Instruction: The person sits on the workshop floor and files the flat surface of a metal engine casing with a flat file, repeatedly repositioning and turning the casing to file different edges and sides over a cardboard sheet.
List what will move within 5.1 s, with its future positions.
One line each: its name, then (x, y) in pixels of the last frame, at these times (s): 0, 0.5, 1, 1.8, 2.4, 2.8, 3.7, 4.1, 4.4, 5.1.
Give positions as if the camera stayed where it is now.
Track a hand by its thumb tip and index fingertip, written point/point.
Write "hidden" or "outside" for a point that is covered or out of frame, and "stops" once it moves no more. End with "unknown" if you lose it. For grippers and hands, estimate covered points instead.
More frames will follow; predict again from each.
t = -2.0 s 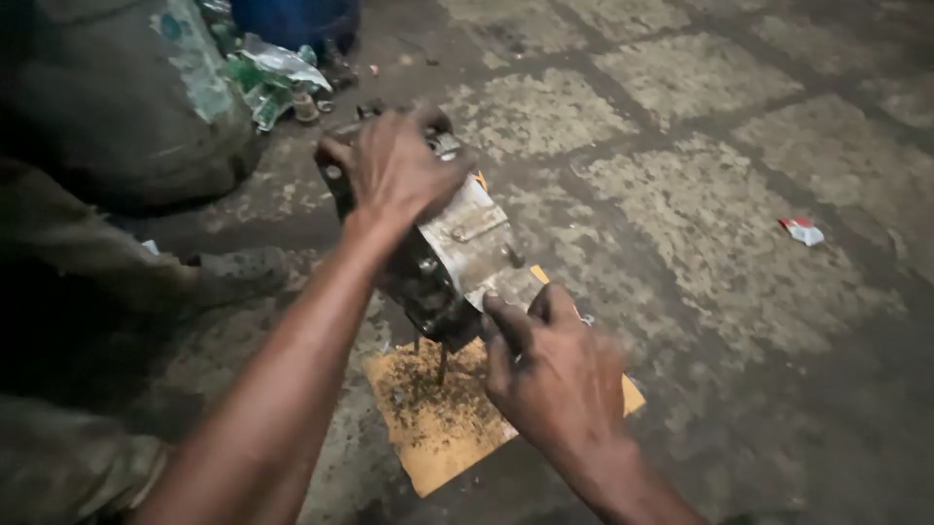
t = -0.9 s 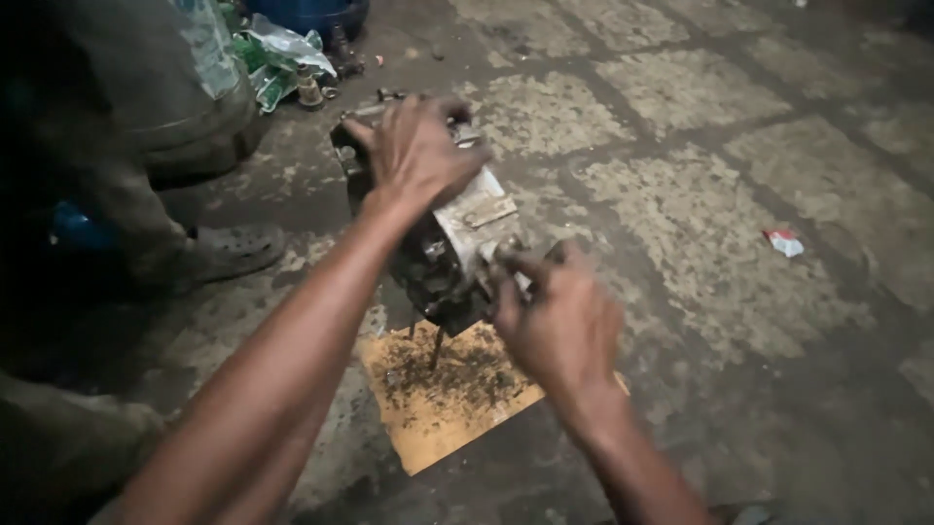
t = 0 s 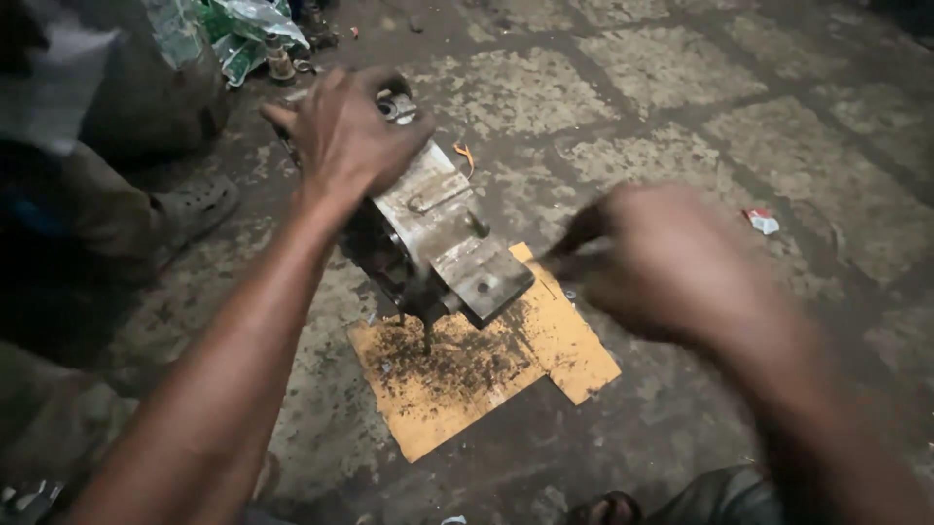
metal engine casing: (416, 216) (411, 218) (407, 210) (398, 205) (411, 217) (411, 217) (404, 213) (398, 214) (381, 211) (378, 212)
flat metal file: (543, 258) (553, 230) (499, 235) (565, 202) (485, 234) (526, 256) (466, 234) (475, 212) (464, 258) (526, 204)
left hand: (435, 116)/(391, 78) (438, 125)/(397, 74) (442, 121)/(404, 82) (428, 121)/(385, 80) (449, 132)/(422, 80) (447, 138)/(420, 88) (446, 131)/(419, 95) (422, 133)/(408, 101) (420, 131)/(389, 101) (401, 131)/(383, 109)
right hand: (552, 267)/(571, 266) (564, 240)/(568, 228) (513, 256)/(531, 240) (543, 231)/(533, 208) (514, 264)/(511, 244) (511, 262)/(512, 236) (490, 251)/(495, 243) (487, 248)/(486, 223) (480, 290)/(482, 263) (541, 231)/(541, 206)

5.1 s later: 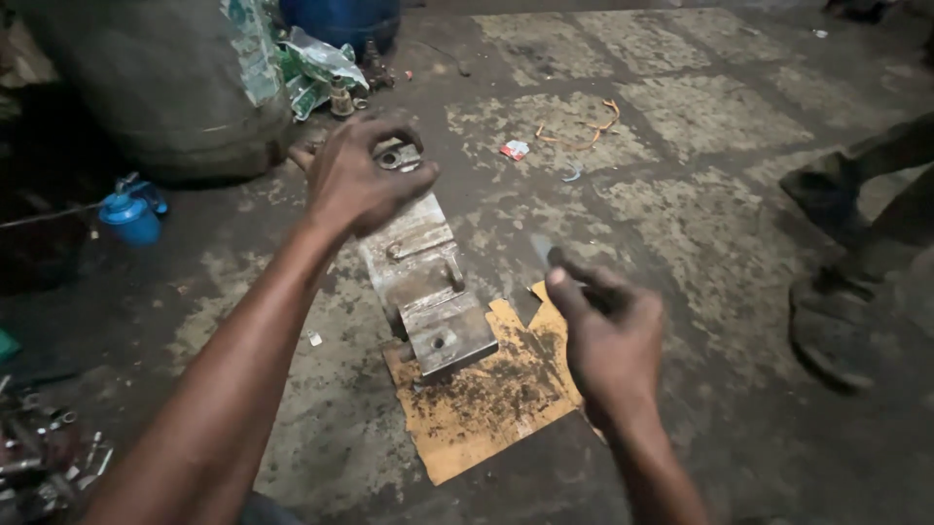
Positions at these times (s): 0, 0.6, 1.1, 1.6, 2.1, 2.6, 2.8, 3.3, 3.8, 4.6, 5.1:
metal engine casing: (406, 251) (409, 251) (406, 256) (382, 258) (404, 277) (539, 250) (505, 312) (494, 304) (522, 305) (502, 308) (476, 323)
flat metal file: (547, 252) (516, 258) (581, 289) (626, 312) (654, 300) (675, 288) (678, 308) (648, 308) (612, 262) (652, 301) (609, 280)
left hand: (432, 178)/(417, 156) (426, 178)/(407, 158) (427, 183)/(409, 160) (436, 177)/(371, 122) (475, 190)/(446, 113) (514, 237)/(516, 102) (455, 335)/(461, 236) (511, 333)/(479, 216) (579, 303)/(519, 210) (515, 271)/(512, 212) (473, 296)/(503, 237)
right hand: (561, 279)/(562, 254) (528, 278)/(530, 253) (559, 252)/(559, 231) (618, 312)/(635, 287) (656, 312)/(667, 299) (679, 301)/(688, 298) (672, 298)/(678, 322) (643, 313)/(625, 326) (634, 270)/(640, 258) (649, 310)/(657, 291) (620, 284)/(630, 279)

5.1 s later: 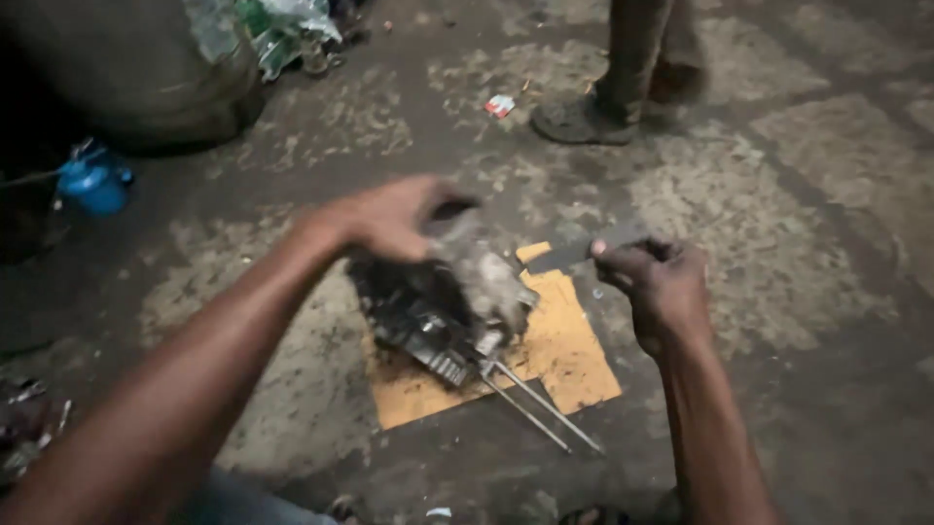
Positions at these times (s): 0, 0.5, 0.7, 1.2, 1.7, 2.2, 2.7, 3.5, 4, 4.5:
flat metal file: (584, 249) (569, 262) (553, 263) (564, 245) (540, 254) (517, 279) (516, 271) (577, 220) (532, 226) (577, 210)
left hand: (435, 269)/(472, 203) (441, 282)/(488, 204) (435, 269)/(492, 194) (430, 273)/(480, 205) (425, 275)/(479, 202) (425, 271)/(478, 204) (428, 278)/(475, 202) (419, 272)/(476, 200) (444, 289)/(474, 204) (448, 292)/(477, 202)
right hand: (595, 254)/(607, 248) (540, 281)/(549, 263) (525, 278)/(530, 280) (546, 261)/(555, 278) (529, 273)/(529, 275) (513, 298)/(505, 297) (513, 289)/(516, 284) (554, 228)/(553, 250) (516, 248)/(519, 239) (528, 259)/(532, 245)

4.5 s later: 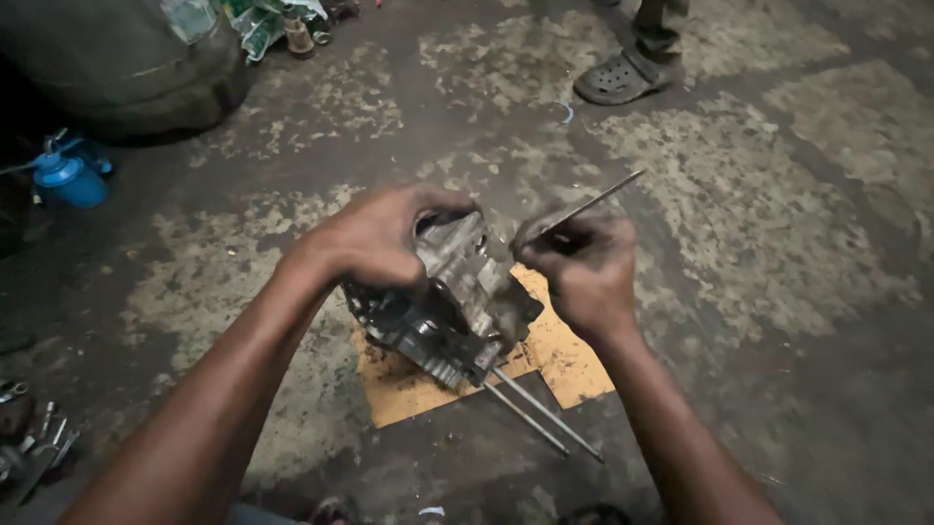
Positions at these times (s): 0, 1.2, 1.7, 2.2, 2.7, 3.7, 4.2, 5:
metal engine casing: (438, 299) (422, 311) (428, 310) (422, 311) (433, 307) (424, 306) (418, 311) (425, 308)
flat metal file: (578, 209) (528, 275) (567, 277) (535, 287) (575, 249) (521, 209) (515, 213) (551, 274)
left hand: (435, 303)/(467, 201) (422, 291)/(471, 209) (412, 285)/(463, 205) (411, 292)/(467, 209) (412, 299)/(463, 209) (414, 289)/(465, 208) (409, 294)/(466, 207) (414, 307)/(462, 215)
right hand: (525, 263)/(529, 248) (517, 306)/(490, 281) (522, 293)/(500, 297) (505, 284)/(492, 272) (507, 280)/(499, 278) (483, 255)/(485, 249) (470, 268)/(477, 263) (495, 272)/(505, 271)

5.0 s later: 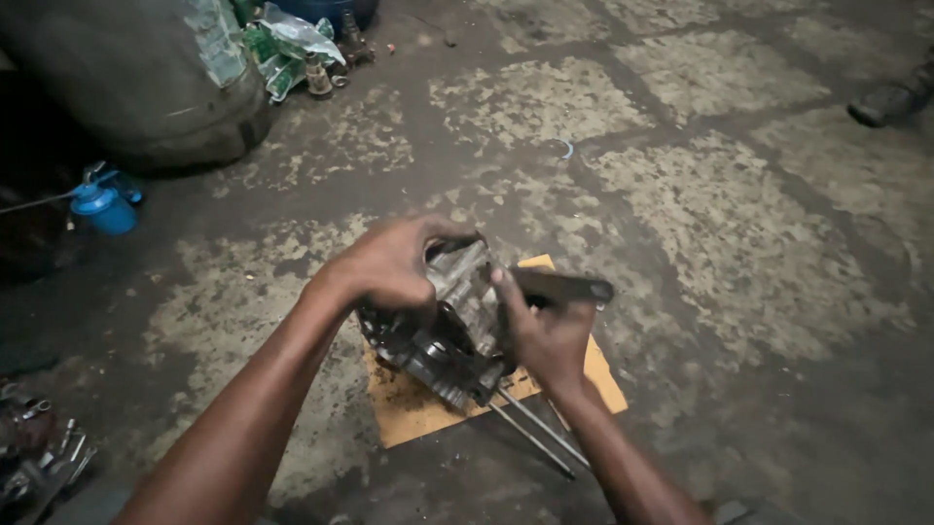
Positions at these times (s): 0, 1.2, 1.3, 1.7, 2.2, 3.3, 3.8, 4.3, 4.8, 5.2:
metal engine casing: (438, 321) (448, 327) (453, 323) (441, 323) (449, 322) (455, 325) (454, 330) (446, 325) (454, 322) (448, 329)
flat metal file: (555, 287) (561, 256) (584, 247) (563, 273) (560, 250) (612, 241) (545, 272) (533, 285) (595, 255) (569, 298)
left hand: (427, 319)/(471, 234) (435, 332)/(466, 245) (425, 334)/(464, 241) (433, 335)/(466, 246) (425, 333)/(458, 241) (430, 342)/(461, 246) (481, 256)/(463, 252) (464, 253)/(455, 247) (459, 247)/(458, 242) (469, 251)/(457, 244)
right hand: (503, 285)/(512, 286) (517, 282)/(517, 298) (536, 265)/(530, 271) (510, 290)/(506, 302) (508, 275)/(506, 304) (567, 260)/(568, 274) (513, 295)/(544, 288) (515, 300)/(543, 296) (563, 268)/(573, 272) (538, 303)/(548, 308)

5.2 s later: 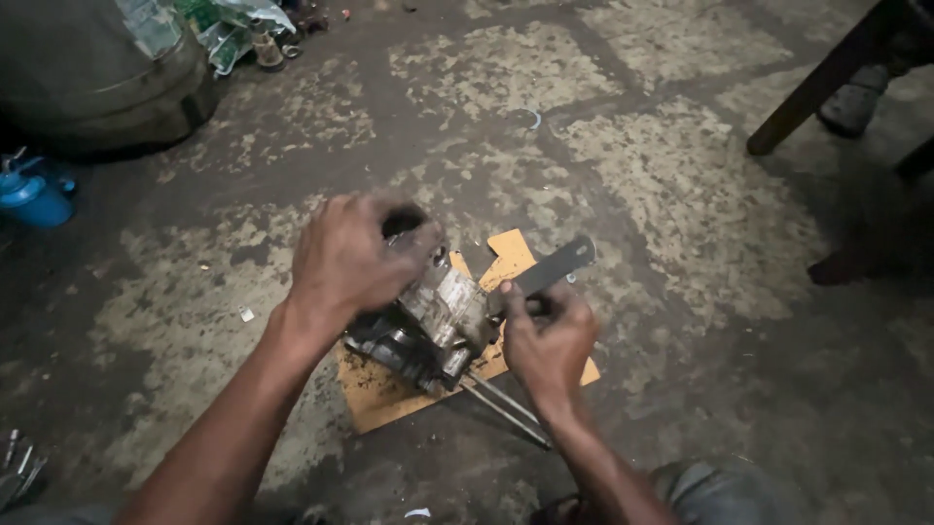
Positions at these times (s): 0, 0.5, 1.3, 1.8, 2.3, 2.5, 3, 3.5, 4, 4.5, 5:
flat metal file: (541, 276) (521, 295) (496, 303) (536, 275) (525, 281) (525, 279) (543, 269) (570, 250) (512, 289) (496, 306) (543, 255)
left hand: (435, 231)/(423, 223) (433, 223)/(426, 218) (432, 224)/(426, 215) (432, 225)/(426, 215) (430, 221)/(424, 206) (430, 226)/(420, 208) (431, 222)/(422, 211) (425, 223)/(418, 211) (421, 223)/(418, 215) (430, 227)/(422, 216) (389, 230)/(389, 229)
right hand: (510, 282)/(520, 287) (493, 303)/(491, 300) (486, 309)/(495, 306) (488, 306)/(503, 301) (500, 291)/(505, 296) (503, 284)/(503, 284) (496, 297)/(504, 294) (522, 278)/(533, 285) (512, 292)/(504, 288) (479, 313)/(486, 308) (504, 271)/(506, 283)

